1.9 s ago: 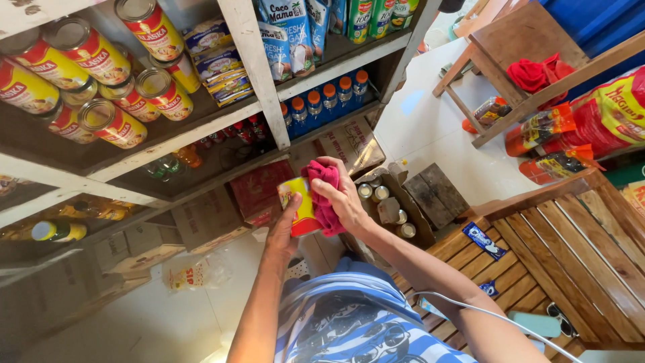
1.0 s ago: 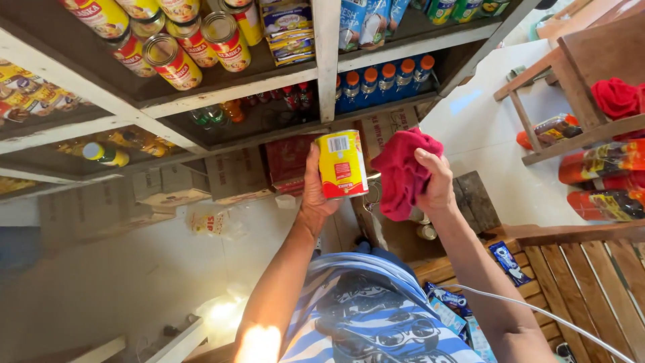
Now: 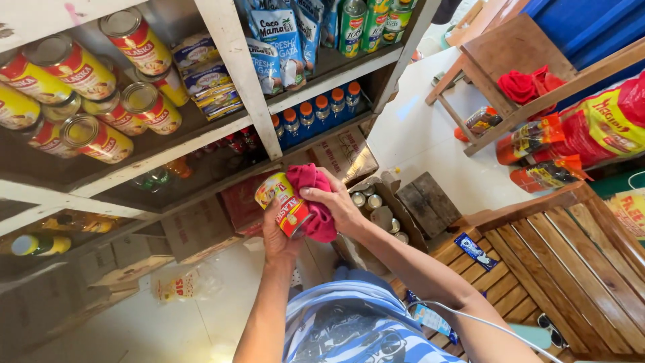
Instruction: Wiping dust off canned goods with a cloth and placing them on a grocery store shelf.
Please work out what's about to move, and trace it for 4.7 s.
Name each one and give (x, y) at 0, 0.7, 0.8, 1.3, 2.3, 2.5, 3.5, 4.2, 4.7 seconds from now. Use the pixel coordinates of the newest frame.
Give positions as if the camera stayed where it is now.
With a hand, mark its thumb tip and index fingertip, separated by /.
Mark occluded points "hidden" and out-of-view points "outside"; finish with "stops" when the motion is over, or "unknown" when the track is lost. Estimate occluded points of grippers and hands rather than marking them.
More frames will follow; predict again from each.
pink-red cloth: (314, 200) (299, 193) (290, 196) (329, 193) (339, 228) (340, 222) (368, 221) (371, 225) (369, 227)
red and yellow Alaska milk can: (283, 204) (282, 211) (282, 212) (296, 197) (310, 196) (311, 207) (170, 140) (118, 80) (128, 79)
left hand: (275, 198)/(284, 191) (274, 194)/(276, 193) (274, 192)/(276, 191) (268, 187)/(269, 186) (305, 213)/(274, 185) (310, 240)/(292, 196) (203, 148)/(151, 128) (157, 89)/(94, 76) (163, 92)/(105, 77)
right hand: (298, 197)/(298, 181) (282, 200)/(287, 167) (283, 209)/(286, 176) (313, 219)/(305, 190) (339, 190)/(328, 184) (329, 203)/(316, 178) (361, 193)/(364, 187) (370, 199)/(372, 194) (369, 199)/(371, 195)

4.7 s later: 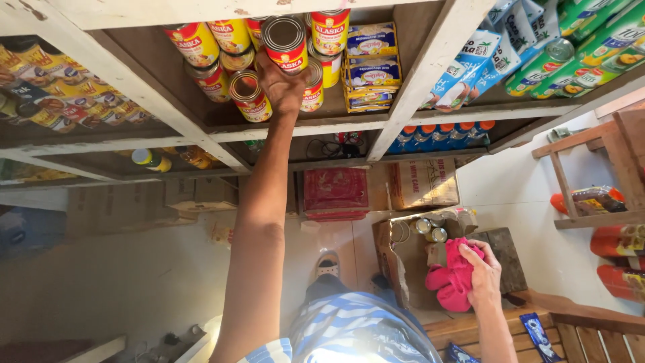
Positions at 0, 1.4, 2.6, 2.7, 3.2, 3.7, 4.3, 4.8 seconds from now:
pink-red cloth: (453, 275) (444, 277) (453, 302) (454, 303) (454, 306) (451, 311) stops
red and yellow Alaska milk can: (250, 97) (250, 97) (250, 97) (250, 97) (247, 103) (224, 76) (232, 57) (230, 56)
left hand: (311, 67)/(272, 38) (316, 52)/(275, 29) (207, 83)/(201, 55) (208, 80)/(201, 56) (264, 114)/(226, 91) (252, 92)/(206, 63) (232, 42)/(196, 23) (246, 68)/(216, 39)
right hand: (466, 248)/(468, 243) (453, 251)/(455, 248) (472, 275)/(475, 274) (473, 274)/(476, 274) (475, 279)/(476, 278) (474, 286)/(474, 285) (476, 283)/(477, 283) (471, 288)/(470, 286)

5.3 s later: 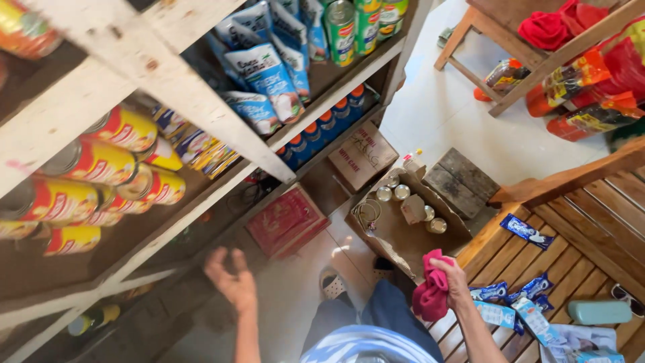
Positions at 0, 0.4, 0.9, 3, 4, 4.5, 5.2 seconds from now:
pink-red cloth: (432, 288) (454, 284) (468, 278) (435, 264) (465, 245) (404, 247) (390, 253)
red and yellow Alaska milk can: (436, 226) (436, 226) (436, 226) (423, 240) (399, 239) (389, 251) (367, 247)
left hand: (239, 254)/(224, 252) (322, 295)/(314, 288) (341, 308)/(330, 299) (394, 295)/(382, 277) (401, 257)/(396, 221) (398, 267)/(387, 232) (378, 264)/(365, 227)
right hand: (435, 261)/(435, 256) (457, 255)/(452, 259) (469, 258)/(465, 253) (423, 251)/(426, 238) (482, 223)/(477, 213) (399, 242)/(400, 234) (382, 256)/(393, 252)

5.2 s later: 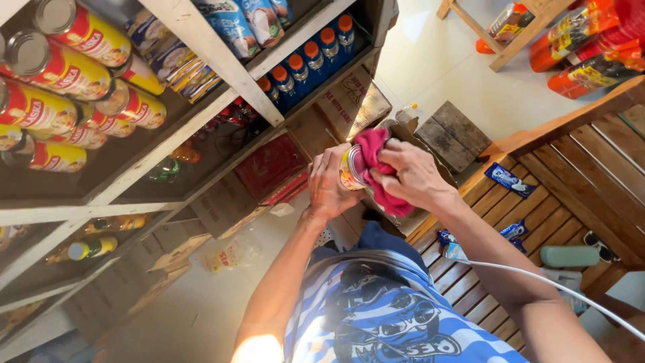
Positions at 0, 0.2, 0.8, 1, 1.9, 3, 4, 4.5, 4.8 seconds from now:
pink-red cloth: (381, 171) (376, 192) (374, 182) (379, 177) (378, 166) (386, 165) (408, 150) (364, 149) (336, 148)
red and yellow Alaska milk can: (354, 168) (354, 169) (356, 172) (356, 166) (349, 148) (347, 148) (348, 147) (350, 158) (334, 155)
left hand: (365, 191)/(352, 144) (365, 186)/(355, 145) (368, 184)/(358, 143) (364, 183)/(356, 141) (344, 132)/(348, 138) (342, 136)/(348, 141) (312, 140)/(334, 135) (324, 142)/(345, 136) (329, 138)/(328, 139)
right hand: (371, 175)/(384, 171) (355, 177)/(371, 174) (355, 159)/(371, 158) (371, 161)/(384, 161) (373, 193)/(369, 175) (366, 193)/(362, 172) (425, 143)/(430, 117) (348, 138)/(353, 118) (335, 181)/(328, 160)

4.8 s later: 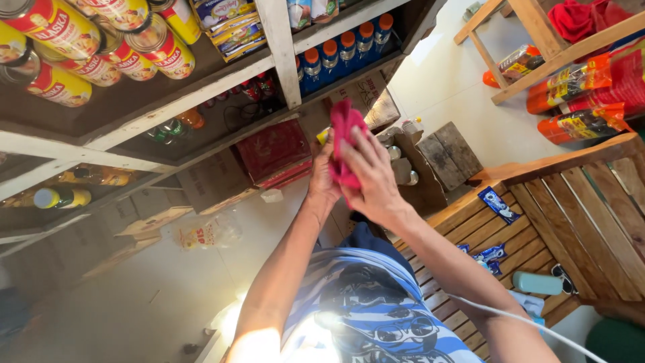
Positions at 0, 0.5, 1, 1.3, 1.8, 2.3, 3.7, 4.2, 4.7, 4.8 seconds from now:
pink-red cloth: (346, 141) (372, 177) (360, 168) (349, 163) (351, 158) (362, 149) (335, 155) (350, 156) (345, 158) (342, 160)
red and yellow Alaska milk can: (333, 149) (329, 141) (326, 148) (318, 144) (309, 145) (318, 155) (313, 158) (323, 161) (325, 166) (325, 168)
left hand: (333, 131)/(328, 133) (313, 125)/(330, 130) (316, 134)/(329, 137) (307, 130)/(320, 133) (302, 135)/(296, 136) (347, 169)/(307, 128) (335, 176)/(310, 128) (337, 180)/(316, 132) (347, 181)/(321, 135) (348, 182)/(322, 137)
right hand: (338, 174)/(336, 152) (364, 166)/(374, 148) (353, 168)/(356, 154) (340, 179)/(334, 168) (342, 153)/(349, 138) (346, 129)/(354, 118) (342, 187)/(327, 176) (351, 156)/(342, 148) (340, 158)/(333, 146) (338, 160)/(330, 152)

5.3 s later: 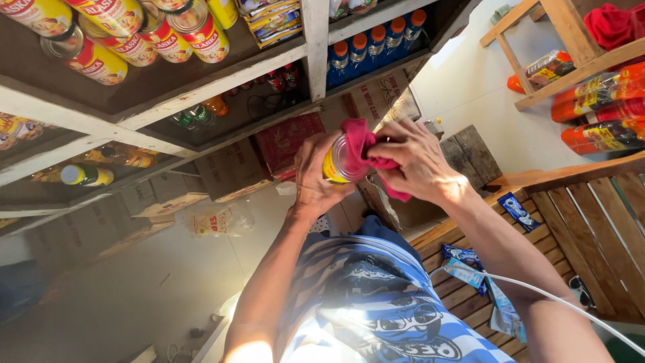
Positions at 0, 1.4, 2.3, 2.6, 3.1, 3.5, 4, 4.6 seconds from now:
pink-red cloth: (369, 154) (372, 145) (365, 173) (361, 141) (311, 140) (324, 148) (328, 148) (313, 163)
red and yellow Alaska milk can: (343, 159) (315, 147) (337, 166) (319, 152) (309, 160) (302, 151) (296, 150) (288, 143)
left hand: (357, 179)/(342, 131) (341, 163)/(308, 122) (335, 202)/(333, 152) (327, 183)/(315, 135) (324, 179)/(307, 137) (312, 174)/(294, 131) (307, 173)/(288, 127) (296, 167)/(275, 119)
right hand: (376, 165)/(367, 158) (377, 143)/(377, 126) (344, 183)/(337, 138) (345, 136)/(344, 100) (310, 151)/(298, 142) (327, 153)/(312, 140) (322, 152)/(314, 142) (294, 150)/(290, 145)

